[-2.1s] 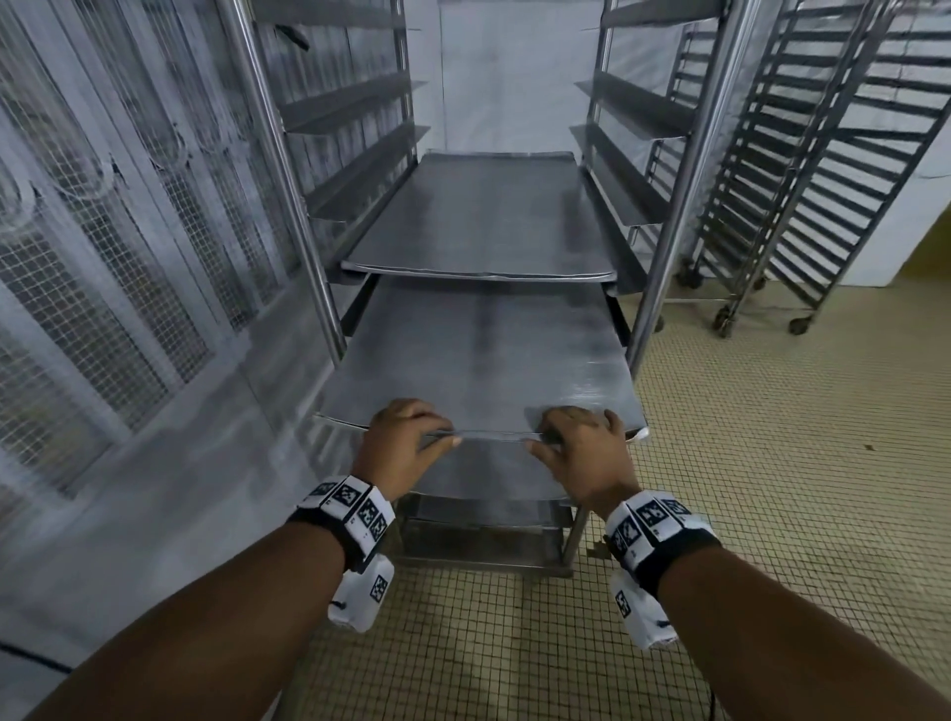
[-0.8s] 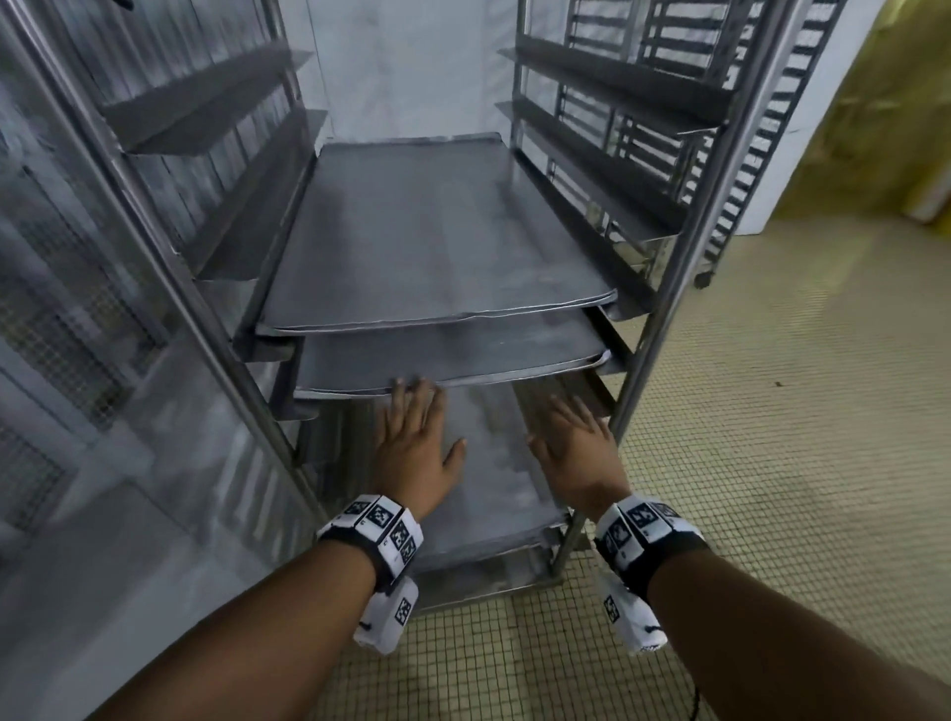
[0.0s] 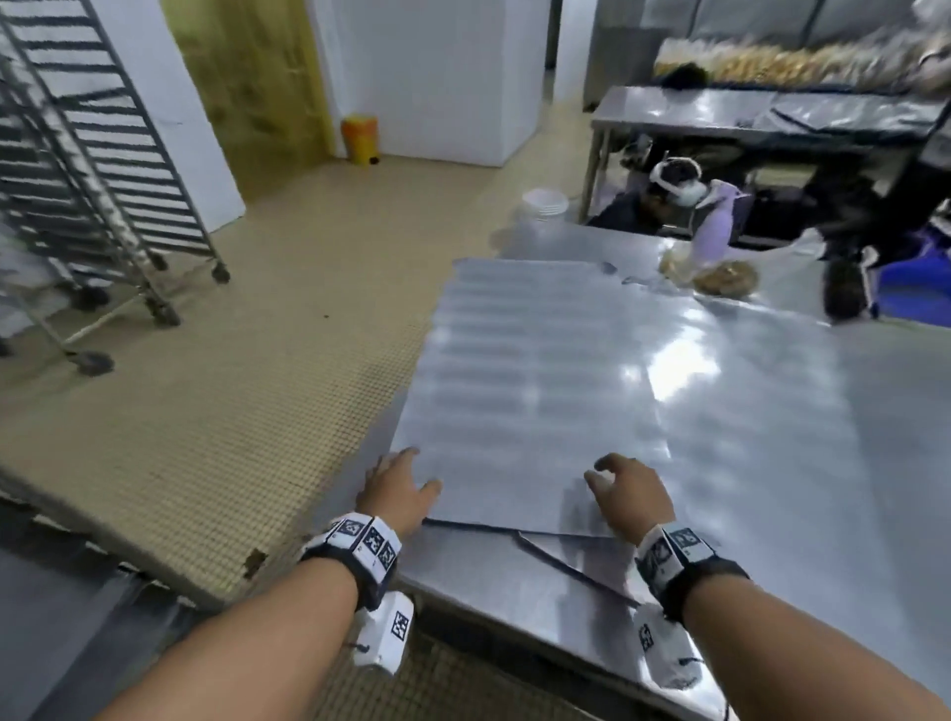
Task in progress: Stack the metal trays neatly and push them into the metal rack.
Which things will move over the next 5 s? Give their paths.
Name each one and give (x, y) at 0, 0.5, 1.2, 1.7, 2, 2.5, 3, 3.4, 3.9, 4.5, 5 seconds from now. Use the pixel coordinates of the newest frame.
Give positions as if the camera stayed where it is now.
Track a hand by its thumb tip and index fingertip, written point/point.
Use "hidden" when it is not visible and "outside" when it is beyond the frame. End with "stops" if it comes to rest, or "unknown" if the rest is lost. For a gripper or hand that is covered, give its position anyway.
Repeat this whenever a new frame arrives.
flat metal tray with faint stripes: (532, 379) (551, 382) (544, 365) (653, 372) (727, 403) (729, 418) (735, 428) (748, 449) (775, 462) (760, 460) (793, 514)
left hand: (435, 479)/(415, 453) (434, 443)/(399, 439) (444, 403)/(421, 415) (528, 394)/(496, 403) (585, 414)/(558, 418) (593, 420)/(568, 420) (605, 438)/(575, 440) (598, 460)/(583, 460) (608, 490)/(603, 490) (637, 544)/(605, 485) (688, 675)/(646, 655)
right hand: (589, 472)/(594, 470) (655, 472)/(684, 459) (649, 429)/(670, 438) (771, 464)/(798, 469) (848, 516)/(886, 530) (844, 526)/(884, 548) (856, 551)/(878, 576) (876, 579)/(909, 586) (909, 602)/(949, 637) (843, 648)/(853, 655) outside

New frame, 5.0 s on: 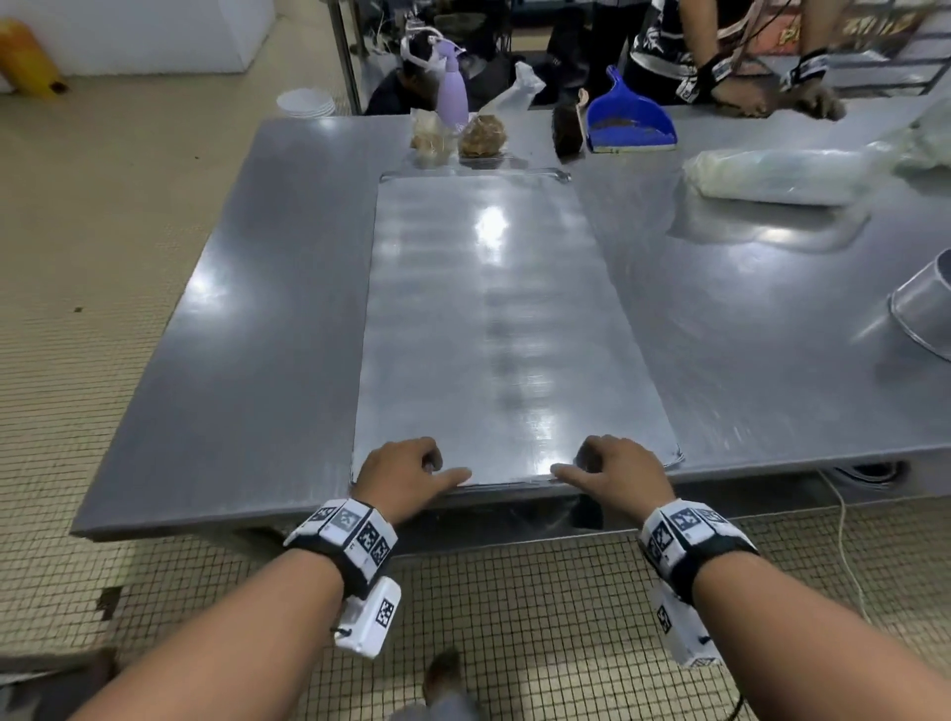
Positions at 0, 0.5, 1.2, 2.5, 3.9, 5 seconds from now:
flat metal tray with faint stripes: (493, 312) (530, 390) (543, 410) (669, 482) hidden outside
left hand: (468, 469)/(438, 472) (447, 522)/(363, 499) (410, 506)/(389, 510) (557, 622)/(525, 631) unknown
right hand: (552, 470)/(581, 471) (650, 504)/(690, 464) (703, 469)/(706, 476) (828, 496)/(814, 473) outside/(151, 499) outside/(93, 647)

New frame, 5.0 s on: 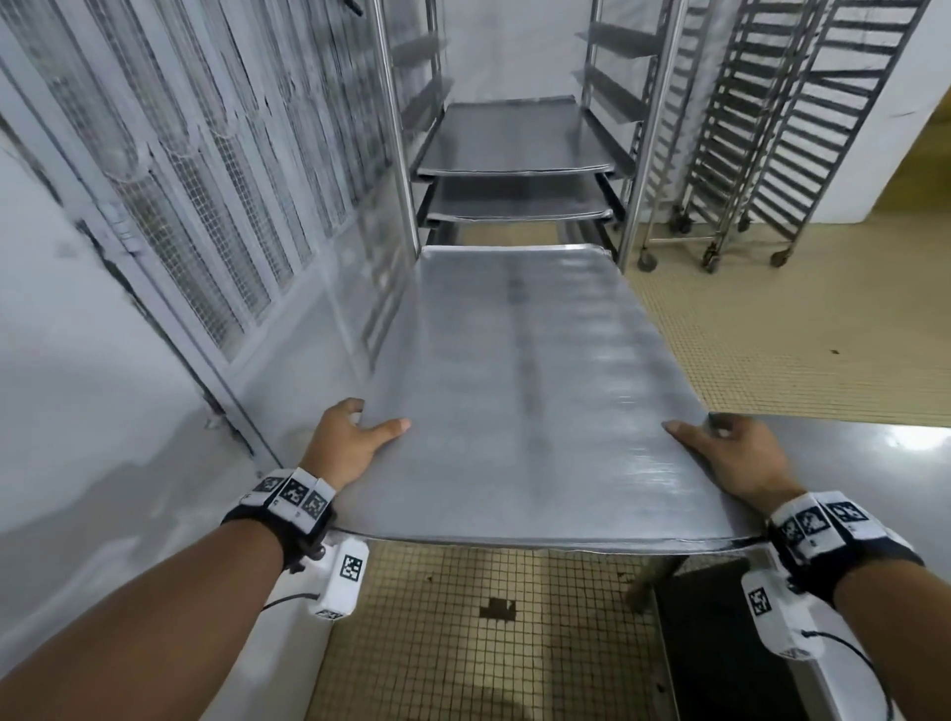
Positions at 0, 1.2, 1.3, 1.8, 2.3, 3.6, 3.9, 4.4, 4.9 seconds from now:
flat metal tray with faint stripes: (528, 375) (519, 347) (520, 345) (521, 340) (522, 334) (512, 302) stops
left hand: (407, 419)/(384, 419) (457, 326)/(430, 328) (455, 320)/(429, 323) (451, 286)/(432, 290) (448, 285)/(429, 285) (498, 317)/(495, 313) (497, 304)/(494, 300) (493, 282)/(492, 282) (492, 270)/(491, 269)
right hand: (668, 421)/(699, 452) (618, 317)/(634, 330) (611, 314)/(628, 325) (591, 284)/(610, 295) (592, 278)/(609, 289) (555, 318)/(551, 310) (552, 304)/(549, 298) (542, 277)/(541, 276) (542, 263)/(542, 257)

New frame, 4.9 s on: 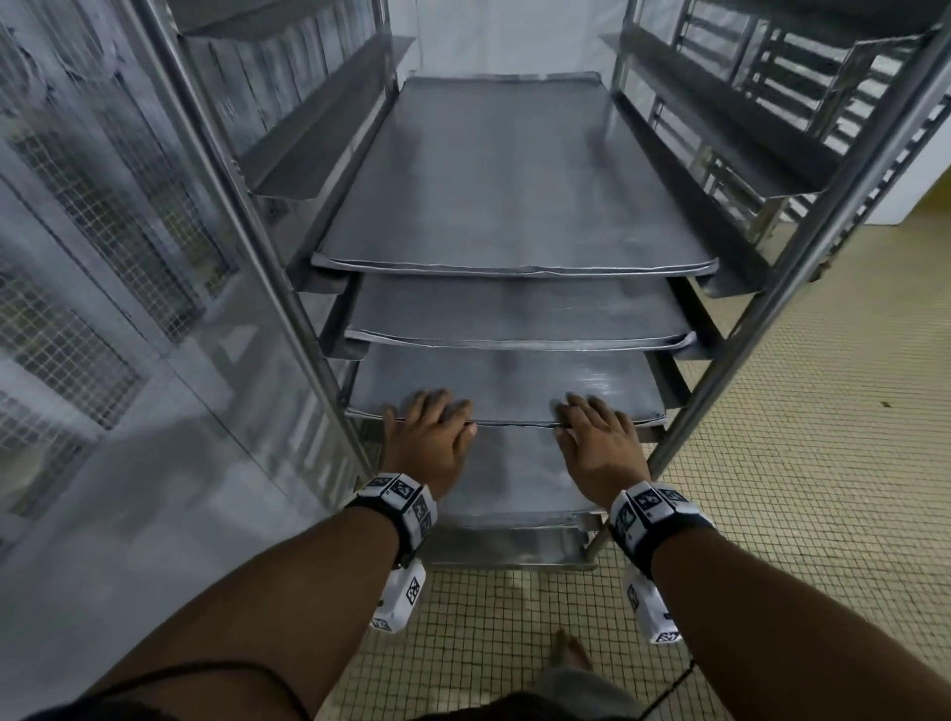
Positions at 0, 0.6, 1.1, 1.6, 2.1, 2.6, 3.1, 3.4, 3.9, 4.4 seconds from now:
flat metal tray with faint stripes: (505, 384) (510, 374) (497, 362) stops
tall wheeled metal tray rack: (513, 201) (513, 201) (514, 191) (520, 136) (515, 118) (519, 120) (515, 112) (507, 100) (490, 82) (484, 74)
left hand: (467, 427)/(466, 411) (466, 409)/(451, 387) (263, 212)/(163, 180) outside outside outside outside outside outside outside
right hand: (559, 424)/(557, 396) (567, 406)/(569, 378) (832, 224)/(874, 252) outside outside outside outside outside outside outside

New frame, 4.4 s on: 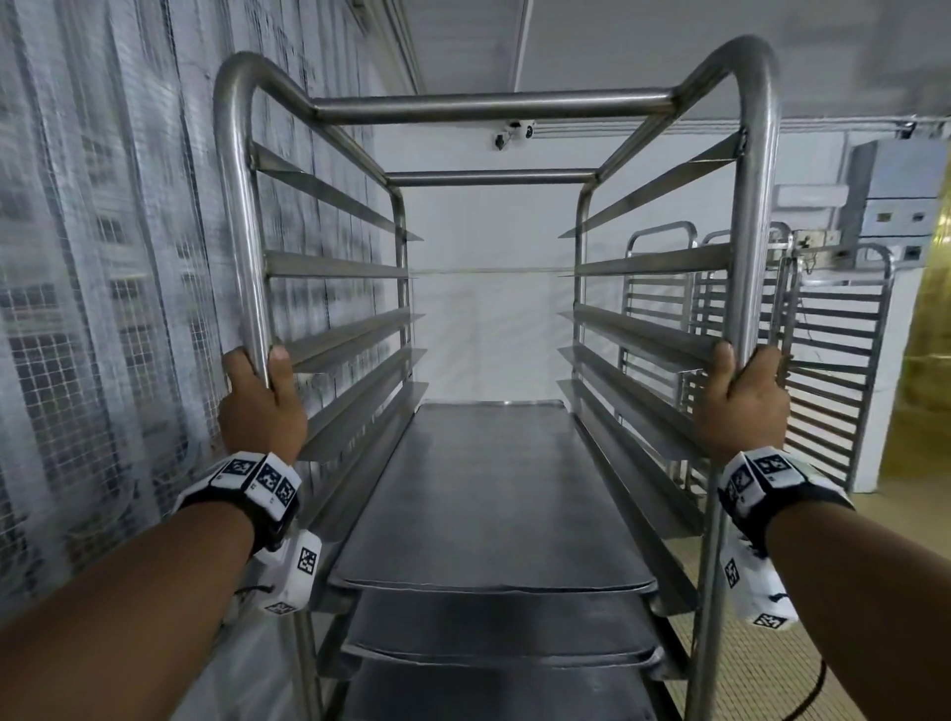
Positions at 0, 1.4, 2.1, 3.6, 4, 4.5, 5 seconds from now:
tall wheeled metal tray rack: (495, 476) (506, 436) (506, 422) (547, 389) (543, 381) (531, 365) (533, 356)
left hand: (271, 350)/(251, 363) (347, 329)/(314, 327) (371, 323)/(351, 330) (458, 312)/(440, 317) (462, 309)/(447, 315) (456, 305)/(444, 308) (470, 301)/(457, 306)
right hand: (732, 347)/(748, 371) (686, 325)/(700, 337) (659, 318)/(672, 334) (675, 306)/(684, 316) (658, 305)/(668, 311) (622, 302)/(630, 309) (615, 299)/(621, 307)

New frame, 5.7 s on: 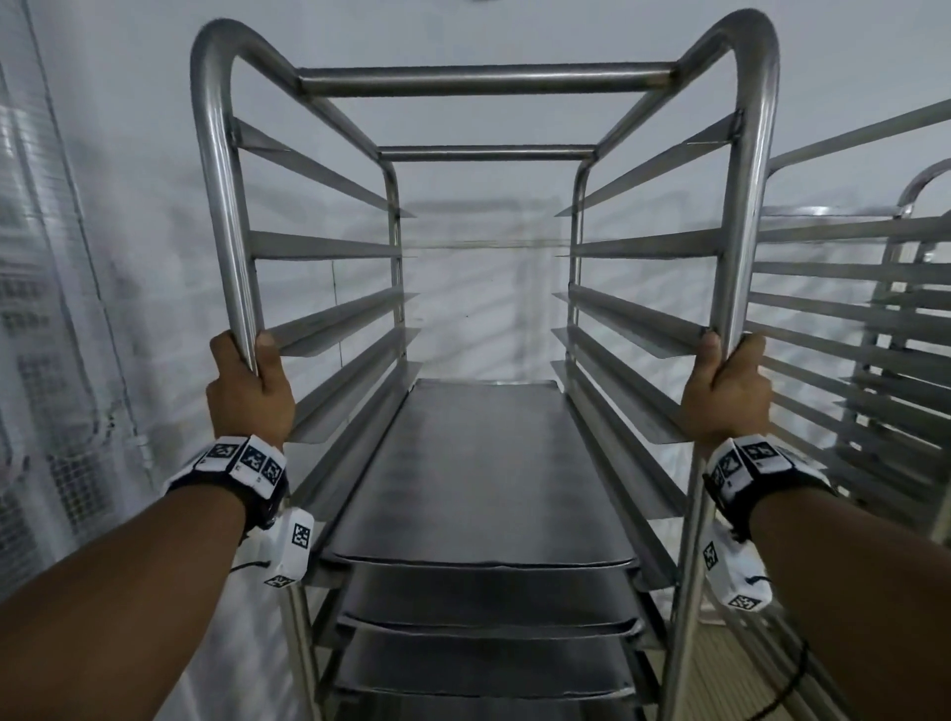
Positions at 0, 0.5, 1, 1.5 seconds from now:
tall wheeled metal tray rack: (486, 453) (470, 412) (471, 402) (474, 394)
left hand: (257, 336)/(243, 351) (295, 319)/(281, 328) (313, 316)/(301, 325) (327, 310)/(314, 320)
right hand: (720, 336)/(733, 358) (653, 321)/(673, 340) (646, 315)/(663, 331) (638, 312)/(656, 329)

